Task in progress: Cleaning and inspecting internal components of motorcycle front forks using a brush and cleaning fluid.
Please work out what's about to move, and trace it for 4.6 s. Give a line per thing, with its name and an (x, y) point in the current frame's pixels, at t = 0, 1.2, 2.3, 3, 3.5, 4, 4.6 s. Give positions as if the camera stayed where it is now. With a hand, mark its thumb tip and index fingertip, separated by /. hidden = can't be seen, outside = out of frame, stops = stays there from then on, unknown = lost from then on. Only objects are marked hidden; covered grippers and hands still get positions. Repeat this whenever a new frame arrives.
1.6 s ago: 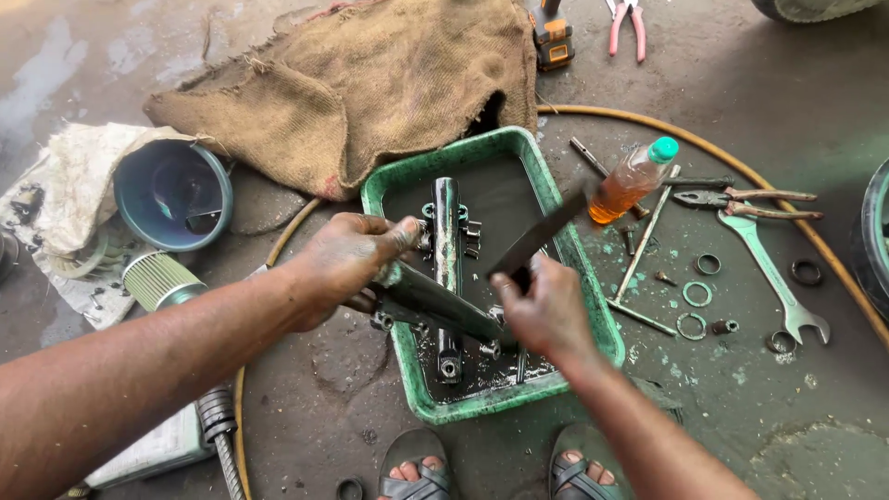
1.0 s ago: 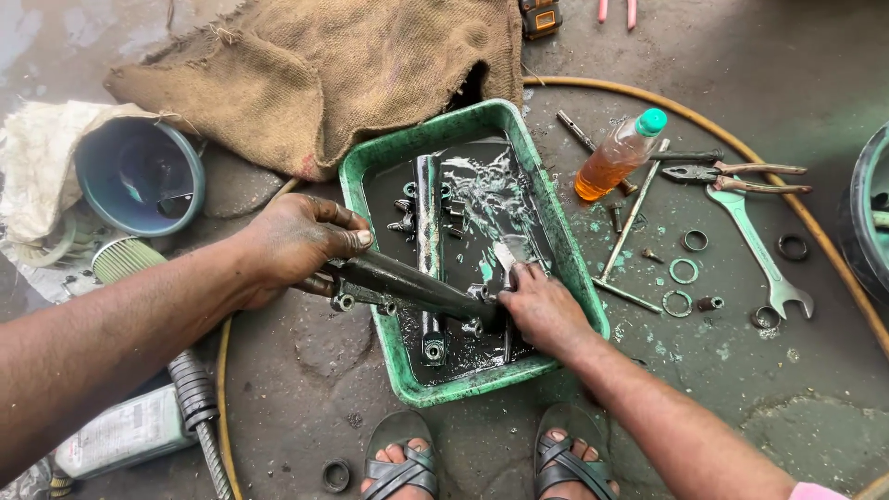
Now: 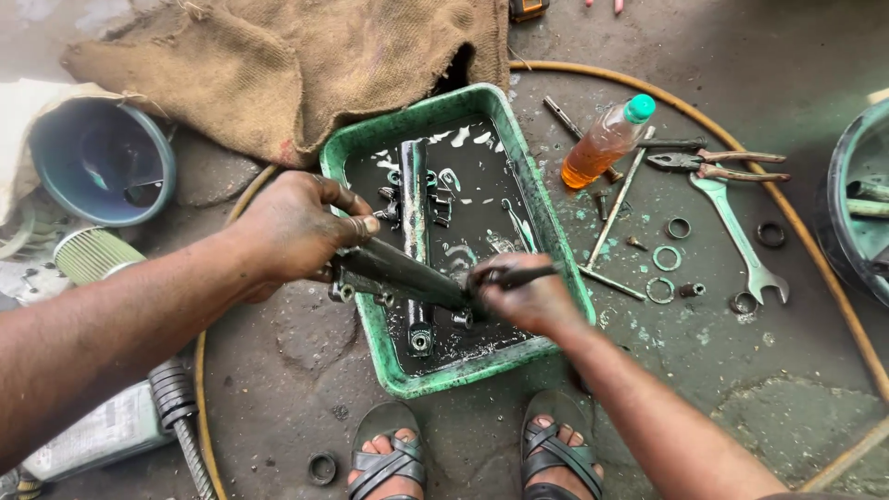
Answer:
black fork outer tube: (400, 272) (404, 272) (391, 246) (368, 246) (370, 259) (381, 255) (404, 280)
black-handled cleaning brush: (511, 278) (509, 288) (495, 298) (469, 287) (483, 247) (486, 247) (503, 260)
left hand: (376, 229)/(369, 231) (363, 207)/(357, 222) (361, 200)/(372, 184) (365, 159)/(408, 185) (367, 152)/(421, 183) (358, 154)/(417, 189) (352, 164)/(411, 191)
right hand: (492, 284)/(481, 272) (514, 297)/(498, 272) (450, 290)/(442, 279) (386, 251)/(374, 230) (364, 228)/(369, 207) (395, 240)/(394, 225) (488, 268)/(488, 243)

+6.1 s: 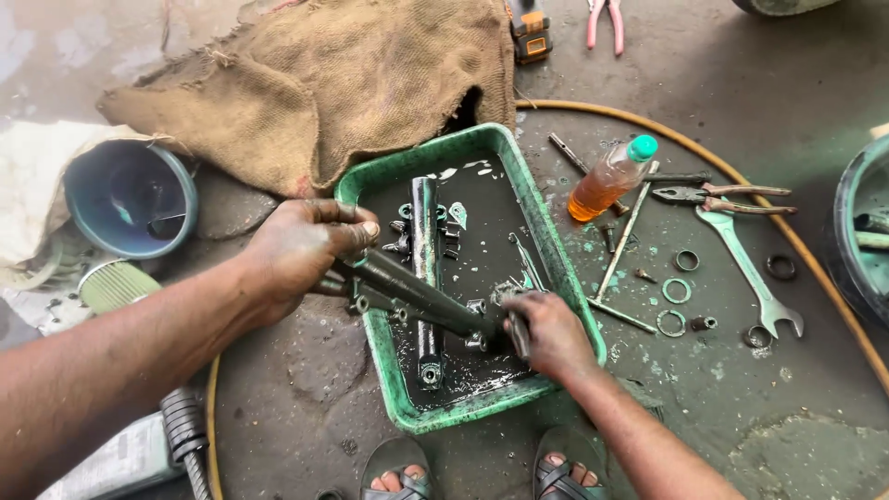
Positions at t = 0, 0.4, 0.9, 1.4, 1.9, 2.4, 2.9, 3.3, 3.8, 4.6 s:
black fork outer tube: (414, 293) (402, 287) (414, 303) (428, 296) (423, 311) (418, 299) (419, 304) (406, 296) (390, 277) (416, 317)
black-handled cleaning brush: (517, 325) (506, 319) (521, 324) (556, 301) (512, 336) (537, 309) (517, 302) (519, 308) (455, 297) (502, 271)
left hand: (372, 234)/(374, 232) (364, 255)/(372, 228) (366, 255)/(373, 235) (379, 275)/(390, 248) (382, 251)/(332, 274) (359, 239)/(331, 265) (366, 248)/(339, 248) (347, 243)/(329, 248) (379, 288)/(368, 252) (349, 306)/(392, 269)
right hand: (507, 321)/(506, 304) (469, 333)/(465, 319) (507, 329)/(505, 318) (518, 314)/(522, 302) (509, 333)/(501, 313) (508, 312)/(502, 294) (506, 308)/(504, 299) (510, 311)/(503, 297) (405, 293)/(395, 270) (442, 295)/(430, 271)

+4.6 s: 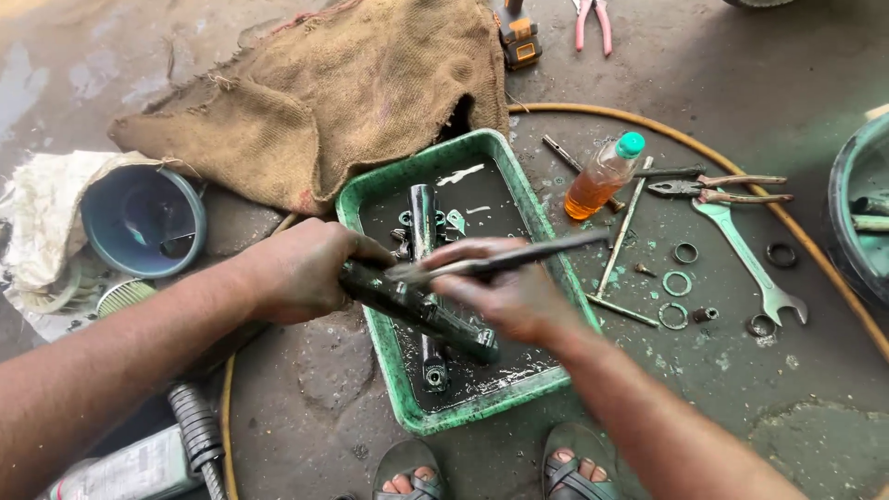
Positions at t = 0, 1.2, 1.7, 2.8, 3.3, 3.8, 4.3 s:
black fork outer tube: (417, 308) (402, 315) (423, 307) (452, 300) (447, 313) (448, 304) (445, 293)
black-handled cleaning brush: (497, 260) (476, 282) (466, 245) (574, 172) (480, 237) (540, 190) (530, 261)
left hand: (352, 300)/(391, 263) (340, 289)/(401, 226) (380, 278)/(408, 193) (433, 285)/(445, 248) (453, 300)/(443, 281) (444, 291)/(440, 260) (425, 264)/(413, 248)
right hand: (441, 286)/(428, 265) (410, 298)/(405, 293) (390, 251)/(389, 234) (525, 207)/(507, 186) (429, 261)/(399, 247) (463, 223)/(454, 212) (519, 269)/(509, 265)

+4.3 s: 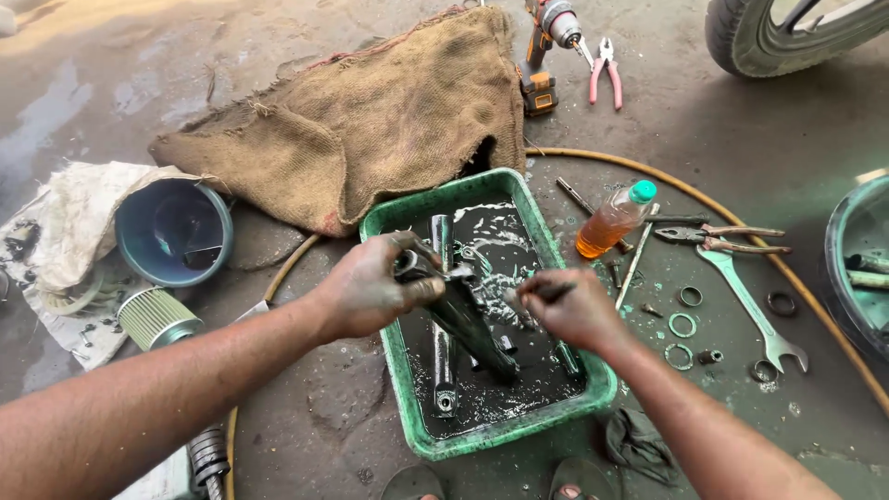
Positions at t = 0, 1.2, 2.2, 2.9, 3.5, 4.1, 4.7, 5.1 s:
black fork outer tube: (461, 318) (450, 316) (432, 313) (427, 317) (422, 324) (429, 334) (432, 330) (429, 322)
black-handled cleaning brush: (539, 293) (539, 339) (517, 362) (527, 348) (527, 345) (526, 344) (538, 351) (552, 347)
left hand: (445, 290)/(432, 274) (416, 289)/(398, 297) (379, 278)/(368, 286) (377, 262)/(365, 290) (415, 328)/(401, 280) (413, 305)/(372, 274) (411, 303)/(373, 295) (417, 298)/(374, 291)
right hand: (527, 301)/(518, 295) (524, 343)/(519, 328) (507, 368)/(501, 357) (513, 355)/(512, 342) (514, 324)/(508, 315) (526, 341)/(517, 331) (511, 362)/(510, 352) (513, 362)/(506, 352)

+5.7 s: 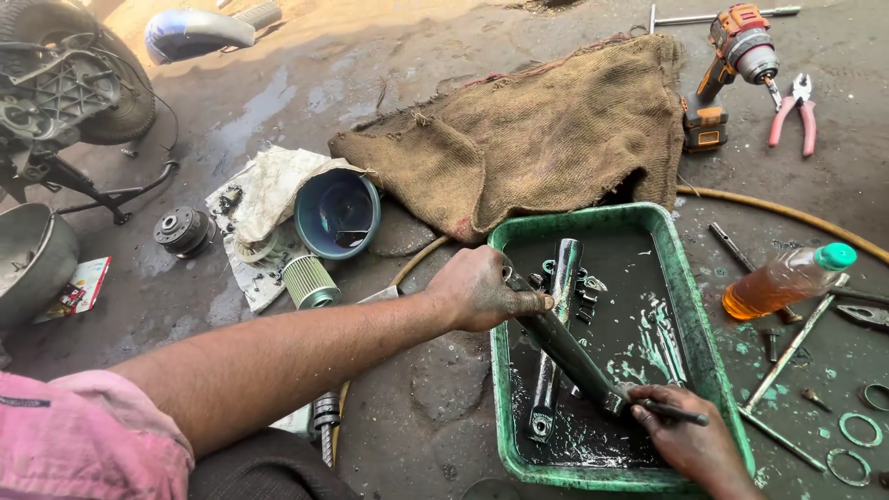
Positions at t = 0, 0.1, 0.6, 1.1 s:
black-handled cleaning brush: (664, 410) (680, 397) (672, 392) (699, 378)
right hand: (630, 409)/(632, 395) (641, 397)/(643, 385) (641, 392)/(641, 385) (650, 378)/(645, 376)

